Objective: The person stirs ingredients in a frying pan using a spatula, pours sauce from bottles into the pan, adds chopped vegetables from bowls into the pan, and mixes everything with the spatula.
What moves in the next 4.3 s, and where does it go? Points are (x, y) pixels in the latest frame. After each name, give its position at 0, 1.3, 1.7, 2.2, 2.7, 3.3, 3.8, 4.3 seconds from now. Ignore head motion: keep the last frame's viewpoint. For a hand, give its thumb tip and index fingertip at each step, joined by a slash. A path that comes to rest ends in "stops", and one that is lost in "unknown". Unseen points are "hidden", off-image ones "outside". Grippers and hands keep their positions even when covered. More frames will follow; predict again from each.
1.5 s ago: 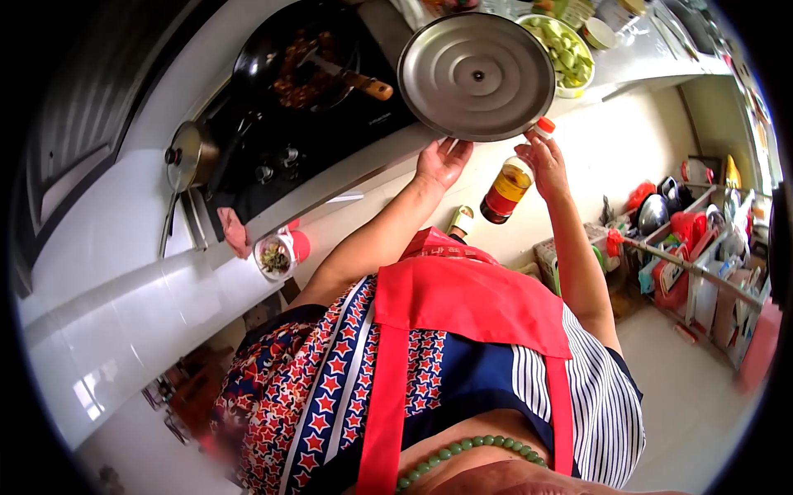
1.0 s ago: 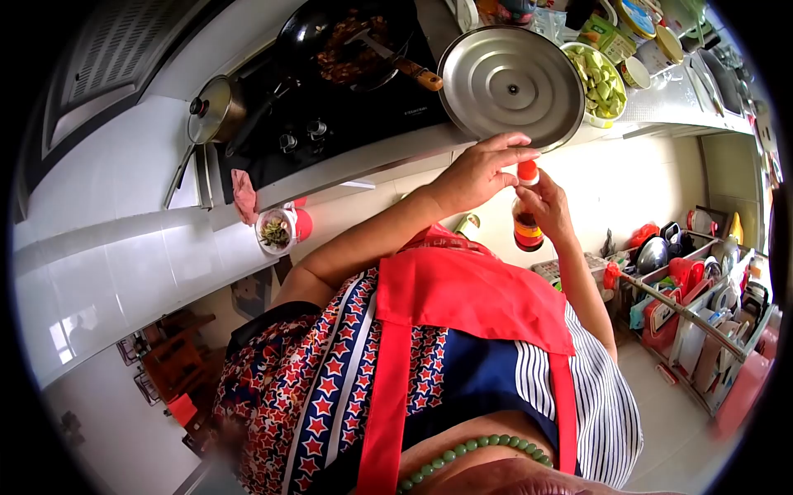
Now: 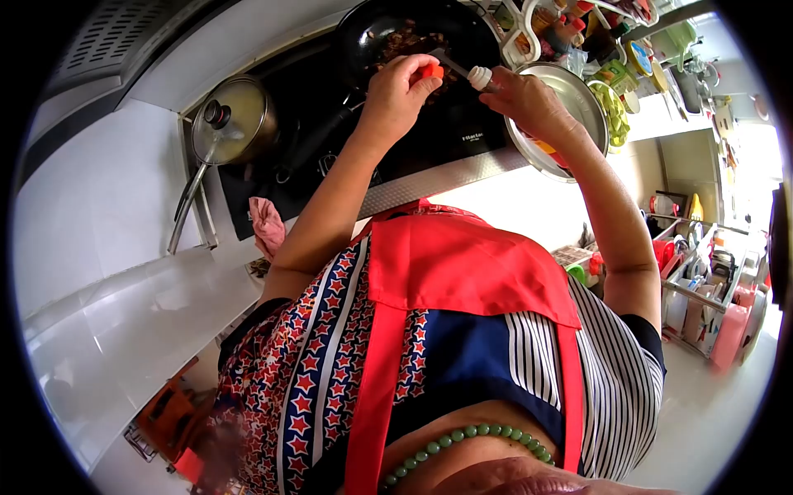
sauce bottle with yellow and red label: (533, 127) (520, 103) (526, 108) (540, 122) (600, 137) (540, 32) (534, 25) (534, 25)
red bottle cap: (432, 73) (416, 66) (422, 69) (449, 44) (592, 71) (563, 24) (548, 3) (548, 3)
left hand: (436, 78)/(435, 62) (416, 73)/(415, 52) (422, 77)/(420, 55) (452, 57)/(453, 35) (598, 77)/(613, 63) (559, 15)/(570, 1) (580, 50)/(583, 39) (572, 79)/(566, 77)
right hand: (486, 97)/(501, 89) (472, 79)/(480, 65) (479, 83)/(488, 68) (485, 76)/(499, 67) (592, 94)/(594, 86) (541, 10)/(541, 3) (580, 45)/(581, 35) (606, 139)/(603, 142)

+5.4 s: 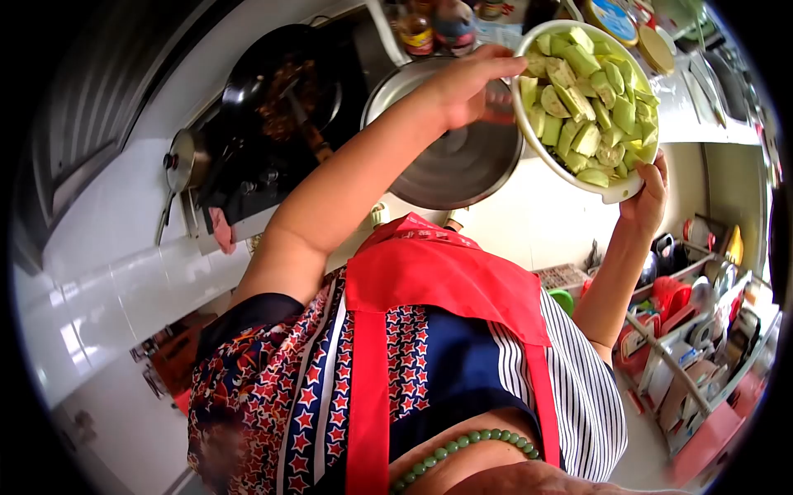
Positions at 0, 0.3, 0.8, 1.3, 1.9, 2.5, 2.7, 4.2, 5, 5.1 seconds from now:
yellow-green and white colander: (586, 109) (351, 98) (180, 165) (177, 159) (184, 144) (186, 141) (183, 141) (169, 141) (171, 149) (172, 149)
chopped green eggplant pieces: (587, 105) (358, 86) (180, 157) (184, 144) (197, 125) (214, 119) (205, 119) (211, 134) (228, 117) (228, 117)
left hand: (522, 61)/(523, 64) (276, 105)/(327, 89) (167, 170)/(191, 149) (167, 160)/(187, 144) (168, 145)/(192, 131) (172, 145)/(192, 133) (170, 147)/(189, 136) (160, 144)/(182, 130) (162, 153)/(180, 141) (163, 153)/(181, 140)
right hand: (638, 162)/(639, 145) (474, 84)/(471, 69) (195, 168)/(159, 167) (211, 122)/(191, 117) (194, 136)/(182, 127) (208, 114)/(194, 109) (208, 104)/(197, 97) (206, 139)/(208, 138) (232, 82)/(222, 84) (213, 97)/(197, 95)

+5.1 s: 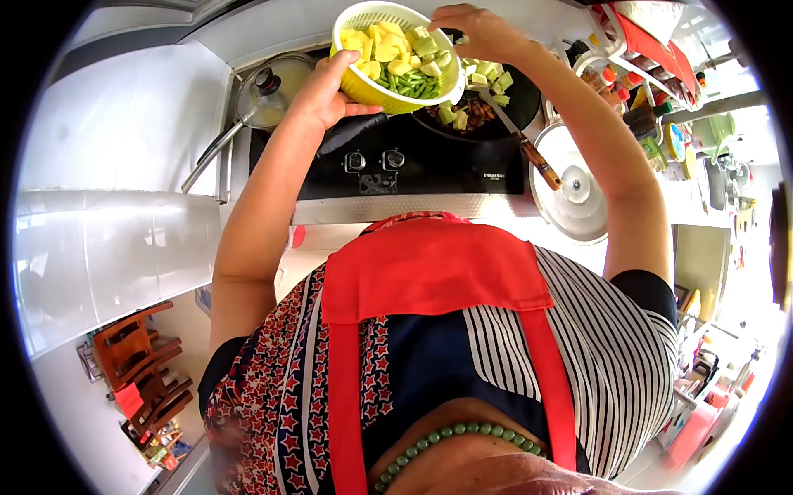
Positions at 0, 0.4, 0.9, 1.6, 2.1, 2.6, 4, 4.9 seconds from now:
yellow-green and white colander: (396, 58) (394, 59) (392, 57) (365, 59) (363, 62) (353, 68) (346, 83) (351, 76)
metal spatula with wooden handle: (520, 139) (520, 139) (520, 139) (509, 125) (547, 115) (516, 101) (487, 133) (503, 90)
left hand: (358, 52)/(367, 57) (358, 53)/(366, 57) (360, 53)/(365, 55) (322, 65)/(336, 64) (317, 86)/(337, 75) (306, 97)/(329, 82) (297, 113)/(325, 96) (303, 107)/(330, 90)
right hand: (452, 45)/(429, 27) (440, 69)/(417, 43) (443, 81)/(431, 68) (522, 174)/(521, 135) (577, 166)/(572, 136) (535, 128)/(528, 108) (525, 177)/(516, 147) (544, 112)/(530, 92)

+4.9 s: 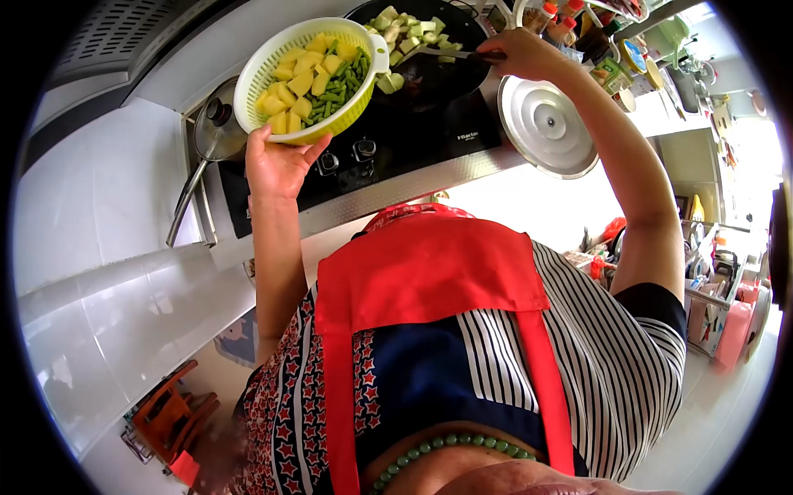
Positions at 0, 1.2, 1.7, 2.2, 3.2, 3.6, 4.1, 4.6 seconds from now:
metal spatula with wooden handle: (456, 53) (446, 5) (471, 72) (484, 106) (478, 56) (487, 39) (483, 39) (446, 27)
right hand: (502, 63)/(483, 47) (493, 5)/(477, 3) (524, 87)/(498, 70) (538, 122)/(520, 104) (520, 63)/(502, 56) (519, 35)/(521, 46) (542, 42)/(523, 32) (474, 33)/(458, 27)

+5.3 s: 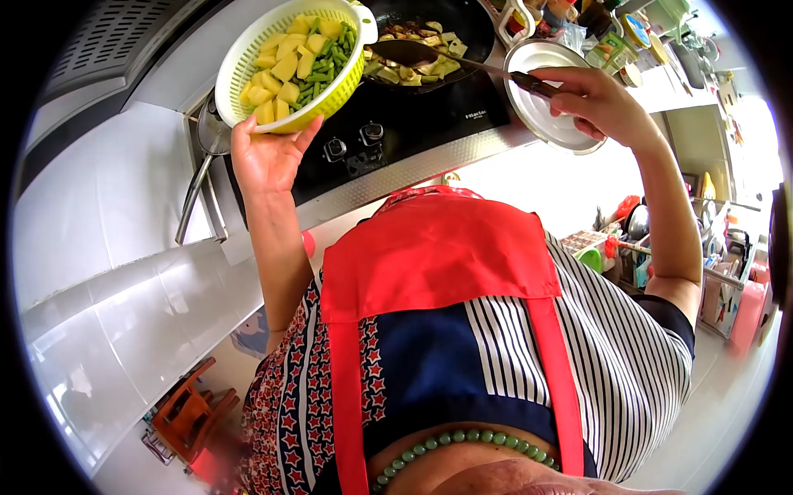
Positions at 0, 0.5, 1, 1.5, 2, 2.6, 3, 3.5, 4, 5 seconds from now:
metal spatula with wooden handle: (486, 67) (461, 33) (465, 44) (504, 65) (518, 30) (485, 28) outside outside (440, 33) (445, 52)
right hand: (556, 103)/(533, 79) (497, 60)/(490, 41) (515, 67)/(495, 53) (549, 80)/(540, 66) (570, 49)/(558, 42) (548, 43)/(533, 28) outside outside (509, 38)/(474, 23) (492, 75)/(486, 58)

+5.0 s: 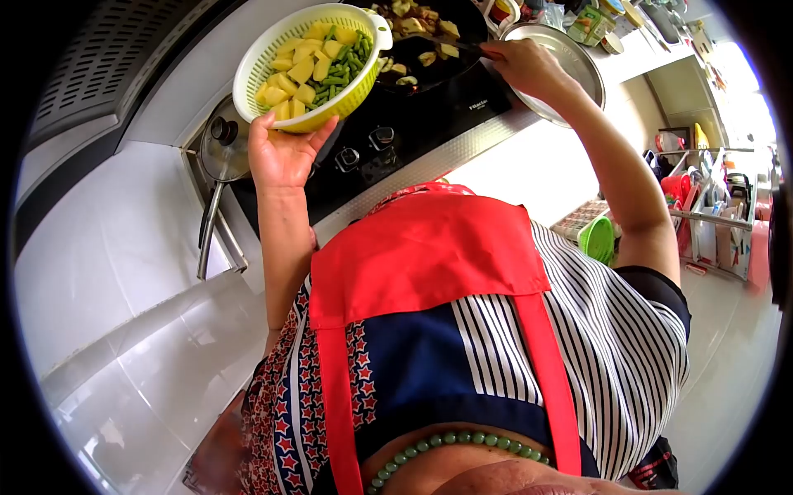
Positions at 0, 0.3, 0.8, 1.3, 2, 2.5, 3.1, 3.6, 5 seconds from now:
metal spatula with wooden handle: (449, 43) (478, 41) (466, 44) (502, 36) (491, 4) (489, 16) outside (484, 60) (453, 48)
right hand: (497, 60)/(487, 44) (546, 55)/(529, 41) (508, 58)/(495, 41) (557, 41)/(537, 32) (531, 8)/(528, 12) (553, 21)/(536, 9) outside (550, 88)/(530, 67) (496, 82)/(485, 68)

